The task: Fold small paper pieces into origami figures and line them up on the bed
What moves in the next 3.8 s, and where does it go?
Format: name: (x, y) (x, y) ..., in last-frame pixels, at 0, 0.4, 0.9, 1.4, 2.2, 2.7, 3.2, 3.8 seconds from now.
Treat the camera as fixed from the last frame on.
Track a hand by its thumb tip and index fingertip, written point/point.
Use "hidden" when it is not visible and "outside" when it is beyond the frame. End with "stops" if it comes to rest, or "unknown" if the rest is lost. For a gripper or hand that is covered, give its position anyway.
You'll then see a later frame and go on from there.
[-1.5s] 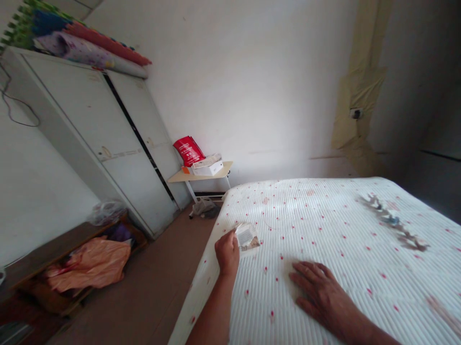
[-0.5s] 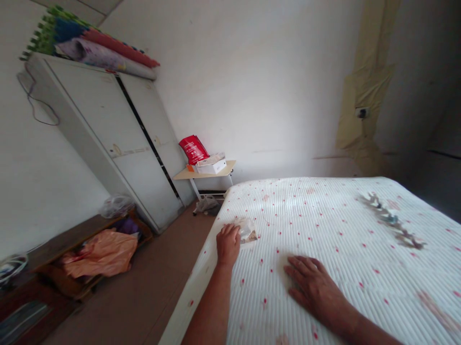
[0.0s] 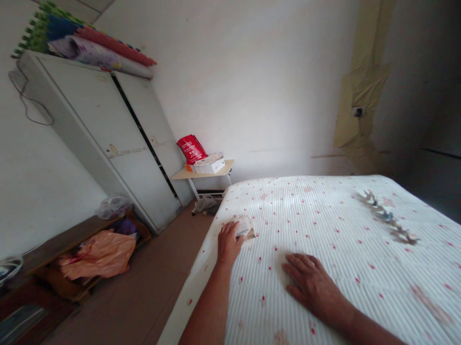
brown patterned paper square: (249, 234) (249, 234) (250, 233) (251, 233) (267, 253) (271, 249) (266, 250) (277, 252)
left hand: (241, 236)/(240, 223) (237, 237)/(235, 223) (233, 243)/(236, 225) (235, 243)/(238, 226) (246, 248)/(251, 238) (261, 252)/(263, 258) (260, 250)/(257, 261) (265, 251)/(268, 261)
right hand: (292, 285)/(282, 268) (283, 257)/(272, 252) (255, 236)/(255, 237) (255, 236)/(256, 238) (282, 258)/(276, 258) (285, 255)/(277, 246) (280, 252)/(275, 250) (289, 250)/(292, 256)

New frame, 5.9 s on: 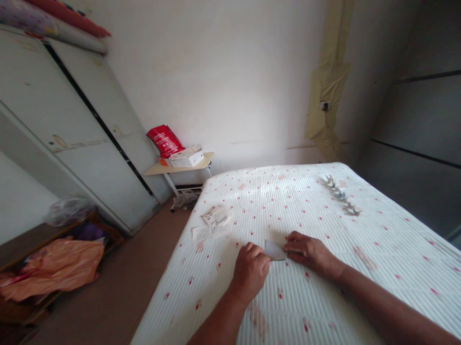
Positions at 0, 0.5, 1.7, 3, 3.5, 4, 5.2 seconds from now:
left hand: (269, 261)/(270, 268) (262, 256)/(262, 262) (265, 259)/(274, 258) stops
right hand: (290, 254)/(283, 254) (285, 244)/(287, 251) (285, 245)/(285, 245) (280, 246)/(281, 241) (290, 242)/(283, 239) (291, 239)/(283, 237) (279, 247)/(278, 245)

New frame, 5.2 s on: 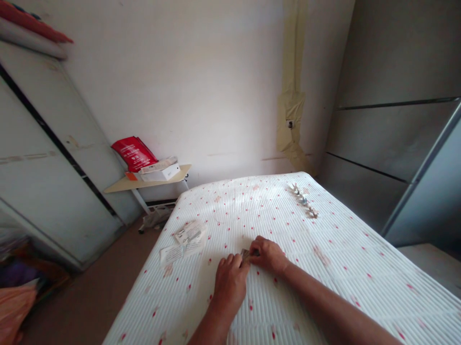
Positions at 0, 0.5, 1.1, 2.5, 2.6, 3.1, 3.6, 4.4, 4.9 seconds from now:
left hand: (245, 268)/(249, 267) (243, 265)/(243, 268) (243, 262)/(242, 263) (234, 267)/(239, 263) (232, 268)/(238, 263) (230, 270)/(237, 263) (238, 264)/(238, 263) (236, 269)/(238, 256) (239, 269)/(240, 256)

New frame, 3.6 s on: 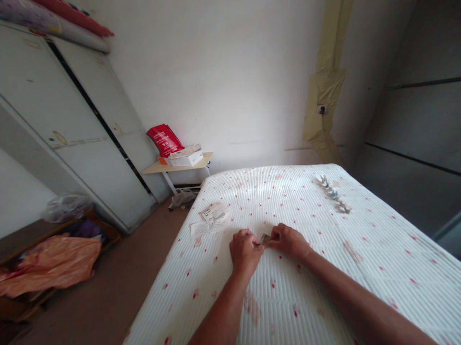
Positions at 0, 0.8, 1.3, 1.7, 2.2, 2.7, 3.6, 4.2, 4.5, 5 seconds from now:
right hand: (270, 242)/(274, 242) (280, 241)/(276, 239) (280, 243)/(274, 239) (280, 242)/(276, 240) (280, 244)/(276, 245) (276, 250)/(268, 245) unknown

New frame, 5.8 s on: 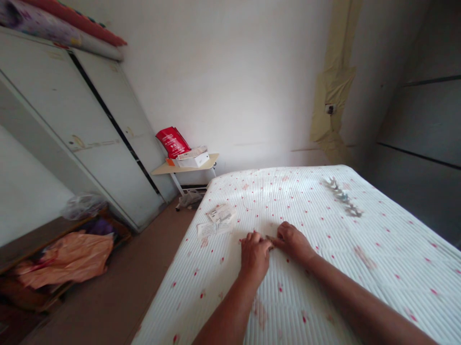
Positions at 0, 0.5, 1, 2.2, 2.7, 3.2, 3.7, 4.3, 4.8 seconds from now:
left hand: (266, 249)/(272, 248) (271, 248)/(276, 251) (270, 248)/(274, 253) (269, 246)/(271, 246) (268, 244)/(270, 246) (261, 250)/(264, 249) (256, 254)/(260, 251) (266, 247)/(261, 250) (264, 248)/(261, 250)
right hand: (273, 237)/(280, 241) (285, 236)/(283, 236) (276, 241)/(279, 239) (283, 241)/(278, 244) stops

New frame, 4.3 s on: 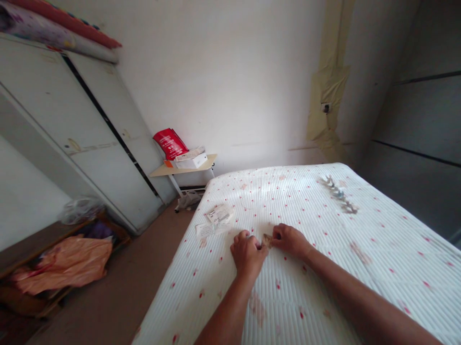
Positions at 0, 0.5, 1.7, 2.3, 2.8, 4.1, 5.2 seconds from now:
brown patterned paper square: (266, 241) (266, 242) (268, 242) (268, 244) (268, 244) (272, 248) (274, 247)
left hand: (264, 246)/(259, 249) (262, 247)/(259, 249) (263, 254)/(261, 245) (262, 254)/(263, 247) (261, 254)/(265, 249) (268, 261)/(275, 250) (274, 261)/(275, 254)
right hand: (275, 241)/(277, 242) (278, 241)/(278, 241) (280, 244)/(273, 237) (280, 244)/(274, 239) (278, 242)/(276, 240) (287, 244)/(282, 248) (284, 247)/(281, 251)

